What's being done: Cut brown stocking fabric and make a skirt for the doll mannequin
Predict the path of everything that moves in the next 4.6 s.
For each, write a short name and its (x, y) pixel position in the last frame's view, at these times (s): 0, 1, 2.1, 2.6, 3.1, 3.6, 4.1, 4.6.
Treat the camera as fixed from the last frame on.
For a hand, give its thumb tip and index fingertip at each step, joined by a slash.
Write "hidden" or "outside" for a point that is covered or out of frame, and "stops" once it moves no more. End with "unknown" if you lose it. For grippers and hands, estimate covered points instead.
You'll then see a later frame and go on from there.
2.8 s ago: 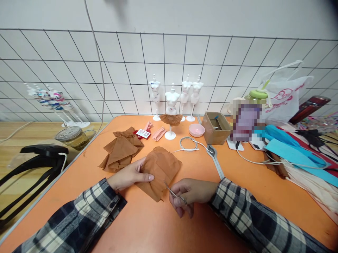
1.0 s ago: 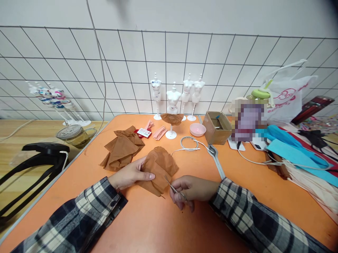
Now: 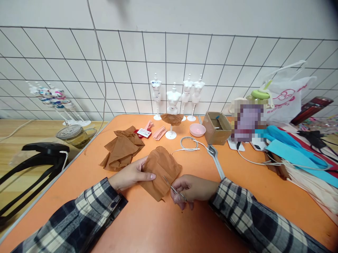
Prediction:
small metal scissors: (177, 193) (177, 192) (177, 192) (179, 193) (178, 189) (174, 194) (175, 194) (182, 181)
piece of brown stocking fabric: (160, 172) (159, 172) (155, 179) (155, 183) (154, 171) (159, 177) (158, 173) (160, 165)
left hand: (156, 177)/(164, 160) (156, 175)/(163, 160) (155, 172)/(157, 165) (151, 159)/(158, 168) (149, 170)/(158, 160) (152, 160)/(149, 157) (148, 156)/(149, 156) (152, 165)/(161, 161)
right hand: (172, 204)/(178, 204) (173, 203)/(178, 203) (174, 202)/(174, 204) (178, 206)/(180, 206) (178, 200)/(178, 201) (172, 208)/(175, 206) (174, 209)/(176, 207) (190, 189)/(181, 195)

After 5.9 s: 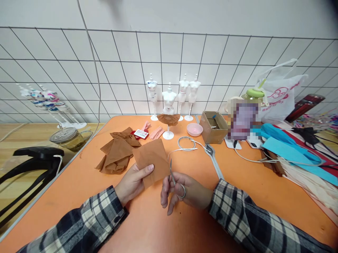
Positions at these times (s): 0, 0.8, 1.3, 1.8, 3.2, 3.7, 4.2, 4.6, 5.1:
small metal scissors: (174, 181) (171, 183) (170, 203) (171, 201) (166, 199) stops
piece of brown stocking fabric: (153, 161) (152, 159) (156, 177) (151, 187) (151, 197) (149, 199) (149, 200) (152, 200) (153, 203)
left hand: (154, 167)/(157, 162) (153, 163)/(156, 158) (130, 174)/(144, 139) (147, 174)/(151, 171) (156, 188)/(156, 188) (157, 192)/(159, 185) (157, 189)/(156, 188) (158, 191)/(157, 190) (160, 195)/(156, 194)
right hand: (176, 189)/(166, 193) (169, 194)/(166, 191) (170, 221)/(169, 216) (169, 217)/(167, 212) (167, 215)/(169, 215) (167, 218)/(165, 214) (169, 216)/(164, 214) (168, 214)/(167, 213) (168, 212)/(163, 212)

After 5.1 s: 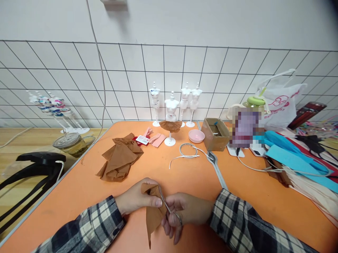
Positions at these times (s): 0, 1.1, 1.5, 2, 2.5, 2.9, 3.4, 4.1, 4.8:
piece of brown stocking fabric: (154, 214) (156, 207) (155, 204) (154, 212) (154, 212) (155, 214) (153, 214) (150, 211) (151, 219)
left hand: (162, 205)/(158, 203) (160, 193)/(158, 193) (161, 197)/(161, 196) (161, 193)/(162, 195) (163, 198)/(163, 199) (165, 200)/(164, 201) (161, 199)/(161, 200) (157, 194)/(157, 197) (161, 201)/(163, 204)
right hand: (171, 225)/(165, 223) (172, 222)/(165, 222) (170, 222)/(167, 225) (173, 224)/(165, 219) (171, 225)/(166, 224) (170, 227)/(167, 225) (172, 223)/(167, 223) (172, 231)/(163, 231) (170, 232)/(168, 226)

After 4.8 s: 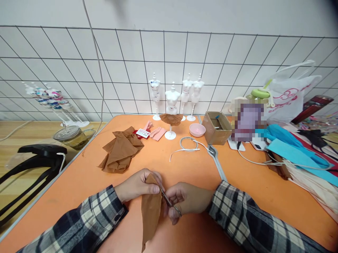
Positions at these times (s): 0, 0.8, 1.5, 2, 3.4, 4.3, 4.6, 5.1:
small metal scissors: (168, 201) (170, 197) (169, 194) (168, 199) (181, 165) (176, 179) (174, 186) (176, 194)
piece of brown stocking fabric: (151, 209) (153, 200) (154, 198) (153, 206) (157, 185) (156, 194) (156, 190) (158, 195)
left hand: (161, 192)/(163, 195) (160, 184)/(159, 185) (160, 183)/(165, 173) (164, 189)/(159, 190) (156, 166)/(159, 173) (159, 168)/(157, 174) (158, 168)/(156, 177) (158, 173)/(161, 179)
right hand: (170, 220)/(168, 215) (172, 214)/(169, 210) (168, 209)/(169, 206) (170, 211)/(166, 213) (173, 172)/(172, 169) (171, 189)/(169, 182) (172, 198)/(170, 197) (177, 203)/(171, 215)

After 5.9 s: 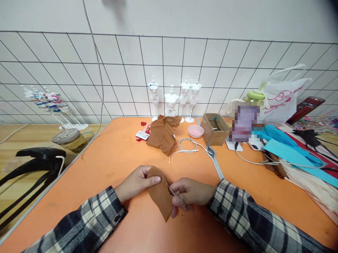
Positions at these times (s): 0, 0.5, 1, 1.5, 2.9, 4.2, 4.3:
small metal scissors: (175, 194) (174, 195) (175, 200) (174, 199) (173, 198) (172, 202) (172, 203)
piece of brown stocking fabric: (161, 193) (161, 204) (163, 214) (162, 215) (154, 220) (154, 228) (154, 229)
left hand: (162, 179)/(165, 179) (164, 183)/(165, 185) (166, 197)/(167, 196) (165, 190)/(163, 191) (166, 191)/(165, 194) (168, 201)/(166, 201) (168, 201)/(166, 202)
right hand: (172, 204)/(171, 209) (174, 207)/(172, 211) (176, 216)/(173, 216) (176, 216)/(166, 213) (173, 213)/(167, 213) (169, 220)/(167, 218) (170, 222)/(167, 218)

